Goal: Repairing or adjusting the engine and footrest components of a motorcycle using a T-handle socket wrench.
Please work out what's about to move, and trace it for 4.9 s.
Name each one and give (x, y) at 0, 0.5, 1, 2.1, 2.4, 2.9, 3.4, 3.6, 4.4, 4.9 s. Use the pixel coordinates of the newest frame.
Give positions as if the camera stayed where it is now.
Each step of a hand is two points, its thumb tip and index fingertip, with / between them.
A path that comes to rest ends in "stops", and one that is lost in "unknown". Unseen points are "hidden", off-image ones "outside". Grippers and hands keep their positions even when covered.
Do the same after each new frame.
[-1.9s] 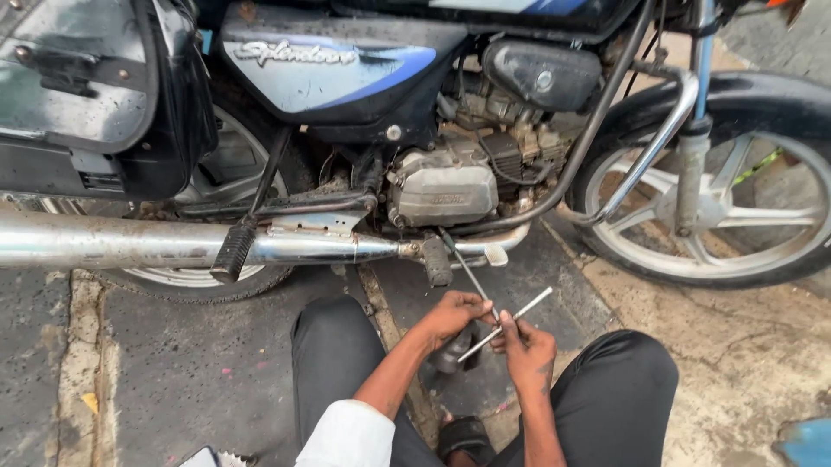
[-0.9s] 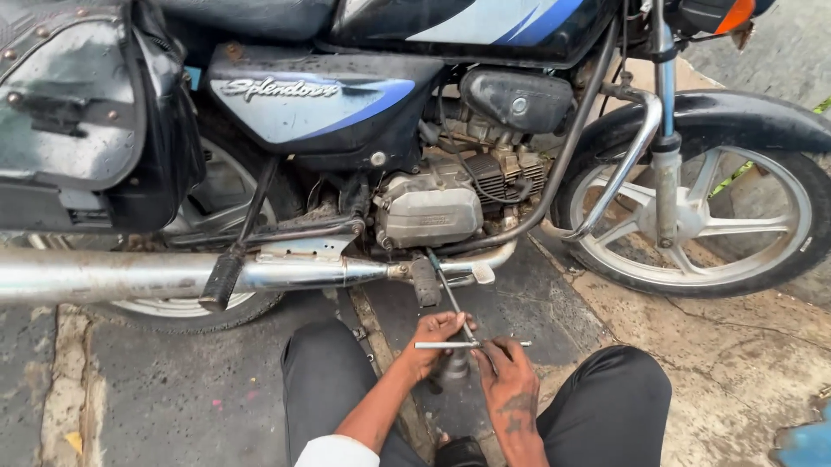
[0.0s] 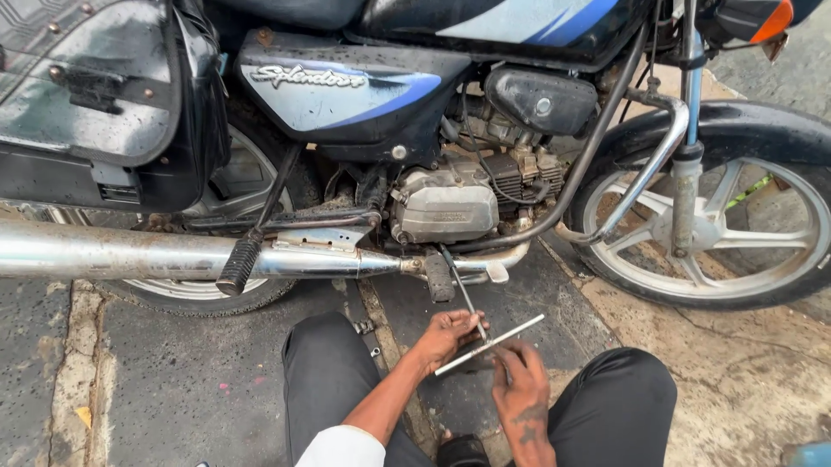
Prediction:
left hand: (477, 320)/(483, 319) (476, 322)/(483, 321) (474, 320)/(480, 321) (478, 322)/(484, 327) (479, 322)/(484, 328) (482, 325)/(482, 332) (479, 323)/(484, 327) (477, 322)/(483, 327) (437, 317)/(457, 336) (385, 290)/(413, 299)
right hand: (491, 360)/(492, 350) (486, 353)/(492, 351) (494, 358)/(497, 348) (490, 360)/(491, 340) (487, 357)/(494, 351) (485, 354)/(491, 353) (492, 343)/(487, 349) (491, 348)/(502, 329) (466, 365)/(501, 341) (457, 355)/(502, 343)

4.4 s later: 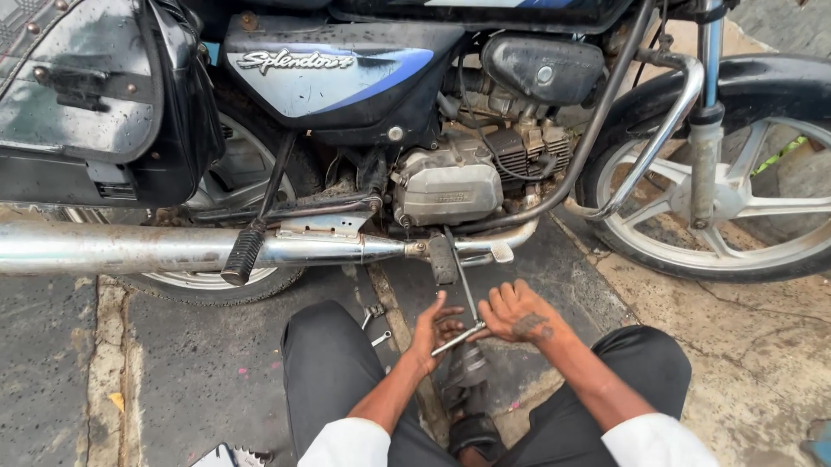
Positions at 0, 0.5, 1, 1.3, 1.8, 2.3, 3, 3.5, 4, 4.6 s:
T-handle socket wrench: (473, 309) (477, 304) (483, 308) (481, 313) (486, 311) (478, 308) (485, 311) (482, 311) (488, 295) (557, 286)
left hand: (442, 294)/(463, 313) (387, 270)/(417, 278) (419, 292)/(440, 301) (441, 297)/(438, 306) (439, 296)/(437, 305) (438, 302)/(430, 302) (445, 291)/(439, 284) (434, 293)/(431, 276) (393, 284)/(424, 292) (441, 292)/(463, 315)
right hand: (471, 341)/(506, 316) (462, 331)/(506, 318) (478, 337)/(508, 312) (474, 346)/(506, 325) (476, 348)/(510, 330) (487, 341)/(498, 330) (474, 335)/(488, 319) (469, 331)/(483, 293) (502, 318)/(499, 299) (566, 294)/(563, 295)

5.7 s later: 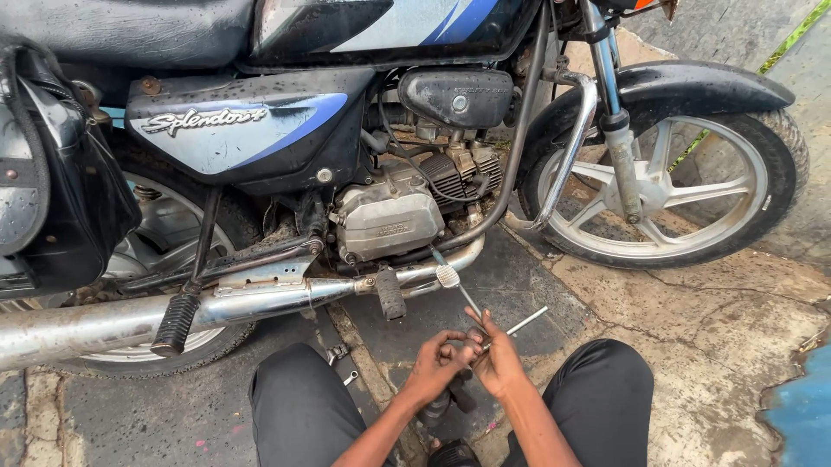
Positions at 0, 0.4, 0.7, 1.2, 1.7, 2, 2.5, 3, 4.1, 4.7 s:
T-handle socket wrench: (476, 313) (477, 309) (479, 307) (478, 309) (472, 310) (477, 311) (470, 323) (470, 311) (468, 314) (456, 306)
left hand: (466, 345)/(468, 341) (482, 364)/(469, 341) (484, 359)/(468, 334) (481, 361)/(469, 305) (484, 352)/(485, 316) (494, 349)/(489, 318) (484, 354)/(488, 335) (483, 344)/(482, 333) (479, 354)/(484, 334) (490, 355)/(473, 323)
right hand: (490, 312)/(466, 311) (487, 306)/(464, 308) (494, 305)/(466, 306) (490, 310)/(470, 315) (514, 270)/(518, 293) (501, 282)/(522, 295) (492, 305)/(514, 311) (490, 301)/(507, 304) (488, 294)/(508, 301) (457, 297)/(473, 306)

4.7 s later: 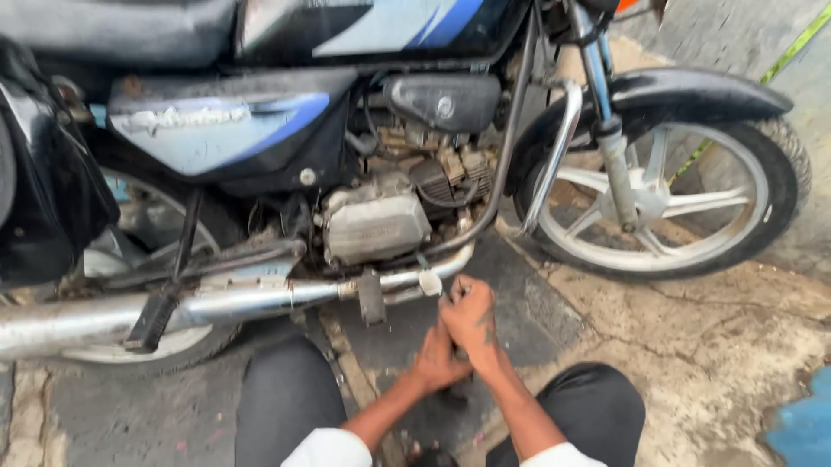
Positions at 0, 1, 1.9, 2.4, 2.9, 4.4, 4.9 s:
T-handle socket wrench: (445, 304) (445, 291) (450, 310) (464, 318) (464, 322) (467, 318) (463, 316)
left hand: (480, 355)/(464, 322) (452, 334)/(456, 328) (453, 327)/(458, 322) (457, 324)/(465, 322) (454, 320)/(458, 316) (474, 324)/(473, 328) (469, 320)/(470, 322)
right hand: (445, 294)/(462, 303) (446, 297)/(460, 299) (416, 345)/(423, 327) (469, 332)/(468, 338) (464, 341)/(465, 342) (472, 338)/(478, 325) (469, 354)/(468, 332)

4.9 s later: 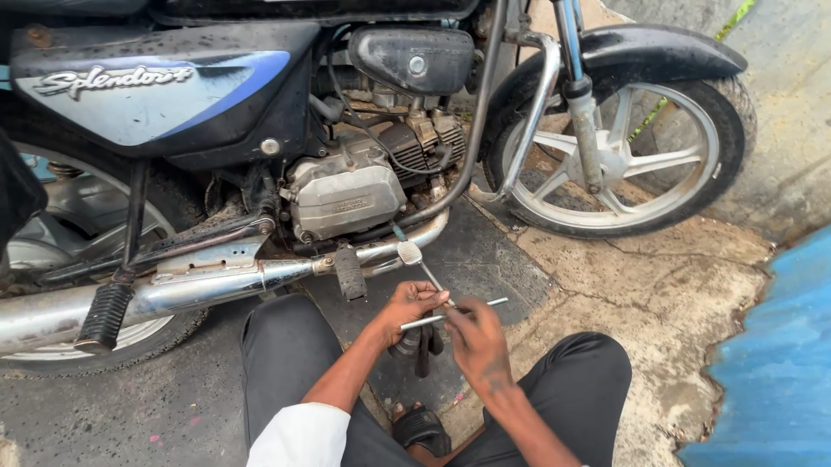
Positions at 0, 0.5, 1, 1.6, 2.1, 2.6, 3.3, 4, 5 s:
right hand: (449, 330)/(448, 308) (455, 316)/(453, 311) (445, 323)/(450, 305) (473, 316)/(460, 328) (453, 316)/(452, 314) (449, 326)/(447, 312) (456, 317)/(456, 322) (445, 325)/(448, 303) (451, 321)/(448, 319)

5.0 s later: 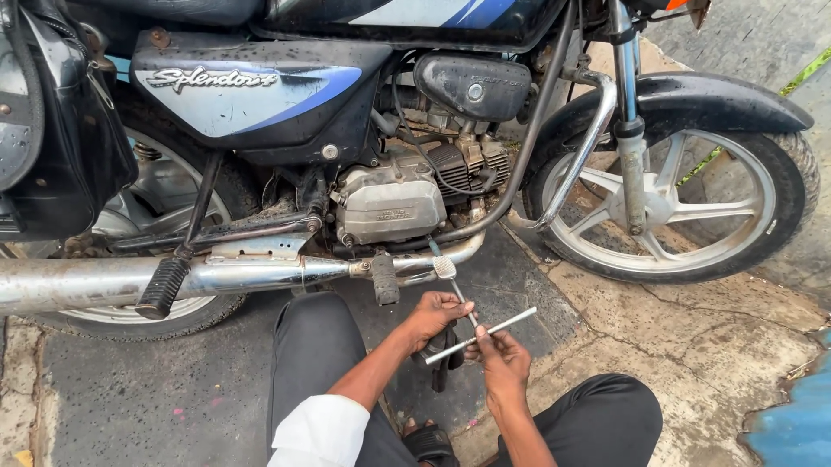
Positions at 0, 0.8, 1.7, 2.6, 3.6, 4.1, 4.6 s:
right hand: (479, 331)/(476, 329) (479, 344)/(466, 325) (482, 326)/(479, 317) (484, 341)/(469, 344) (488, 345)/(482, 321) (496, 331)/(474, 340) (488, 324)/(486, 319)

